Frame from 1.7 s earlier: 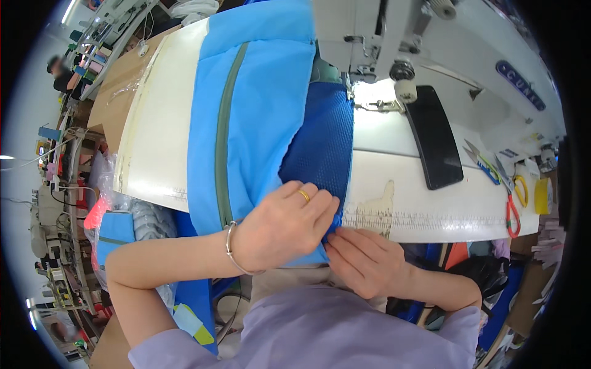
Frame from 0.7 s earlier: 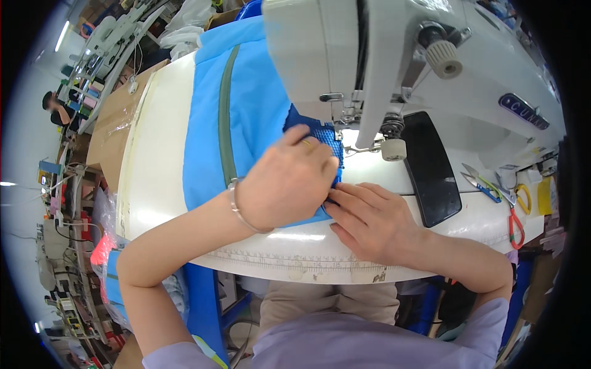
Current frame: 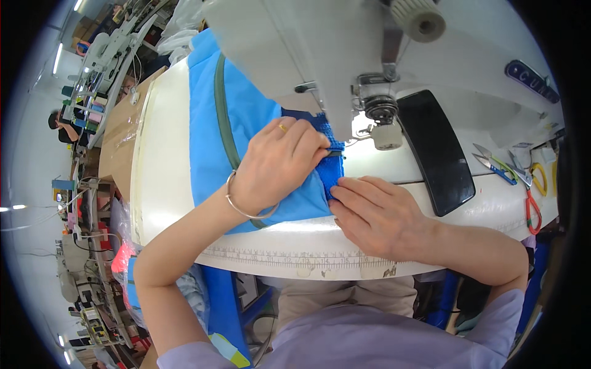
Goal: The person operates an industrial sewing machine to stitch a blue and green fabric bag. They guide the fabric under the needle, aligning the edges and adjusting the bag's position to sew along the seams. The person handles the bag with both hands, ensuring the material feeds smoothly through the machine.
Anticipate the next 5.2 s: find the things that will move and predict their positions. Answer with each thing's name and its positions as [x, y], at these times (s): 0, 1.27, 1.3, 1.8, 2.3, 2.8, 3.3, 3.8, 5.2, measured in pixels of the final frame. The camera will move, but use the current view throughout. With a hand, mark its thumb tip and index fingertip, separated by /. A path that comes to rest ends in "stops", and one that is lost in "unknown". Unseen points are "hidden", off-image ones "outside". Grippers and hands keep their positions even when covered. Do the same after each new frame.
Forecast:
blue and green fabric bag: [254, 129] [258, 122] [258, 119] [254, 113] [253, 111] [252, 110] [230, 111] [239, 125] [251, 114]
left hand: [320, 154]/[321, 145] [317, 154]/[330, 143] [319, 150]/[330, 139] [321, 133]/[330, 125] [322, 130]/[329, 122] [327, 130]/[330, 125] [290, 111]/[295, 110] [313, 126]/[312, 121] [318, 146]/[331, 136]
right hand: [348, 222]/[337, 202] [356, 196]/[350, 182] [357, 191]/[352, 177] [361, 178]/[352, 162] [364, 177]/[353, 159] [366, 176]/[353, 160] [368, 181]/[348, 161] [355, 196]/[335, 171] [354, 188]/[345, 167]

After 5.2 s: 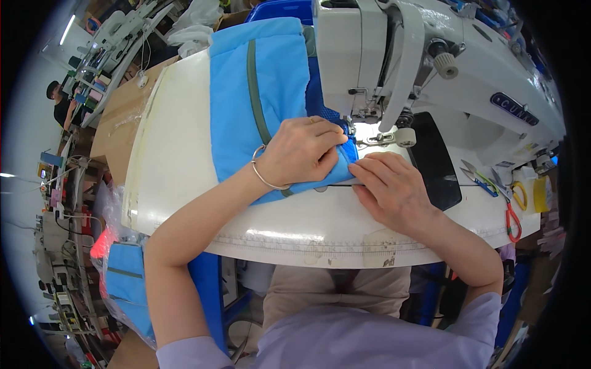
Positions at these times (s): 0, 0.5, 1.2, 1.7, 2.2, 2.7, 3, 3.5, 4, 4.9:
blue and green fabric bag: [274, 111] [277, 111] [274, 110] [268, 111] [257, 134] [227, 156] [199, 192] [171, 179] [127, 209] hidden
left hand: [330, 148]/[343, 140] [332, 151]/[345, 144] [332, 143]/[340, 142] [327, 144]/[334, 143] [300, 178]/[308, 181] [268, 209]/[271, 214] [247, 266]/[260, 256] [149, 240]/[155, 245] [49, 249]/[49, 228] unknown
right hand: [359, 188]/[354, 168] [363, 185]/[359, 169] [361, 185]/[357, 166] [363, 181]/[357, 163] [366, 181]/[361, 171] [362, 202]/[356, 195] [346, 252]/[351, 230] [342, 245]/[350, 223] [342, 242]/[351, 220] outside

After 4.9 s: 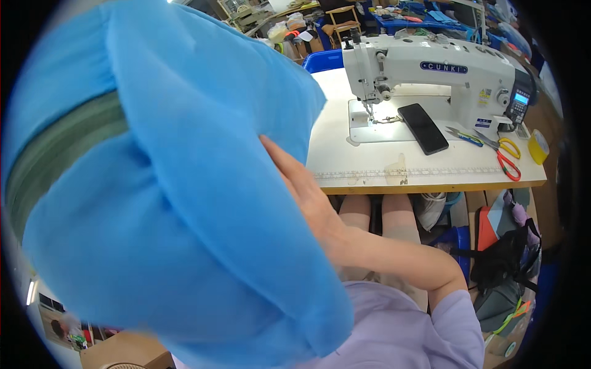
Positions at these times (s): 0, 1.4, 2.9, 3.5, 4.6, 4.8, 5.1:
blue and green fabric bag: [180, 184] [297, 165] [323, 170] [325, 159] [327, 150] stops
left hand: [64, 186]/[52, 121] [344, 131]/[342, 132] [367, 131]/[361, 112] [352, 145]/[349, 142] [361, 145]/[359, 152] [358, 148]/[361, 153] [364, 146]/[363, 132]
right hand: [254, 235]/[258, 150] [341, 193]/[328, 200] [362, 224]/[366, 239] [398, 142]/[399, 141] [367, 152]/[368, 144] [366, 150]/[371, 143] [371, 135]/[378, 132]

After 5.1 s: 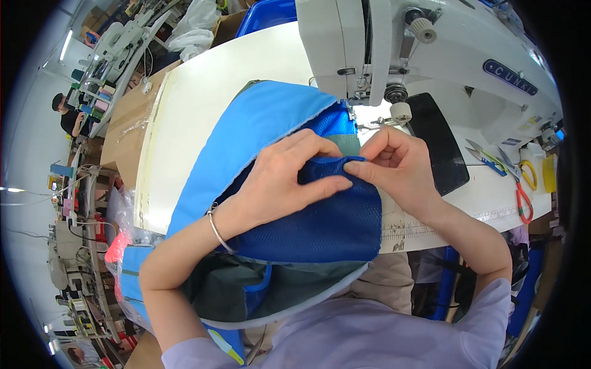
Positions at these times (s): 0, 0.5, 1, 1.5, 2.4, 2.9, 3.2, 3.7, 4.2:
blue and green fabric bag: [272, 203] [273, 202] [266, 200] [276, 196] [285, 201] [285, 200] [281, 199] [275, 198] [277, 194]
left hand: [333, 182]/[333, 156] [332, 175]/[333, 163] [316, 167]/[316, 159] [327, 135]/[323, 130] [318, 144]/[334, 131] [317, 145]/[334, 131] [323, 139]/[338, 131] [328, 144]/[344, 134] [326, 145]/[343, 137]
right hand: [348, 168]/[360, 159] [349, 171]/[350, 162] [348, 227]/[346, 213] [353, 251]/[356, 238] [348, 221]/[348, 200] [341, 215]/[335, 182] [360, 172]/[357, 150] [362, 162]/[360, 139] [362, 174]/[361, 141]

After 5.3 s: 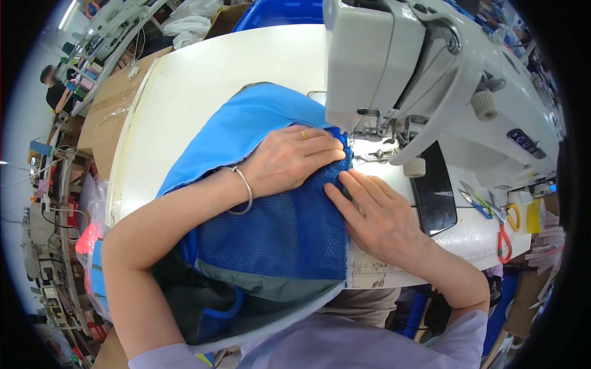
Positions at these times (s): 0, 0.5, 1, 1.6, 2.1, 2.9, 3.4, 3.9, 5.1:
blue and green fabric bag: [254, 212] [254, 210] [254, 209] [243, 229] [246, 249] [231, 212] [252, 232] [253, 233] [241, 221]
left hand: [320, 163]/[336, 153] [326, 155]/[343, 148] [324, 153]/[341, 149] [296, 165]/[324, 155] [173, 185]/[174, 182] [295, 162]/[312, 150] [324, 156]/[351, 161] [321, 164]/[331, 173] [304, 276]/[323, 278]
right hand: [345, 218]/[334, 186] [353, 210]/[340, 181] [354, 212]/[342, 183] [360, 225]/[339, 198] [303, 317]/[291, 314] [292, 289]/[300, 265] [262, 335]/[276, 328] [269, 338]/[283, 327] [276, 318]/[287, 315]

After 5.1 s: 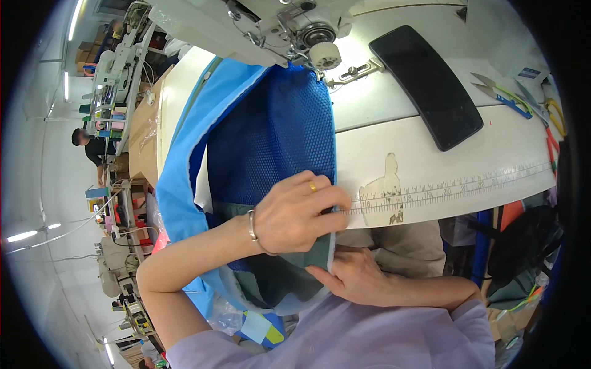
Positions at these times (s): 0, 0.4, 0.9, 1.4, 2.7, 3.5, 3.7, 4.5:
blue and green fabric bag: [251, 180] [249, 176] [249, 171] [248, 162] [253, 158] [253, 162] [254, 159] [251, 156]
left hand: [321, 222]/[337, 220] [338, 165]/[316, 166] [327, 164]/[314, 165] [309, 158]/[296, 159] [311, 118]/[323, 96] [302, 181]/[316, 153] [293, 172]/[311, 153] [301, 172]/[324, 152]
right hand: [309, 272]/[324, 269] [327, 279]/[338, 268] [357, 206]/[346, 191] [350, 183]/[337, 165] [359, 162]/[347, 142] [351, 199]/[345, 180] [344, 203]/[345, 186] [354, 205]/[353, 187]

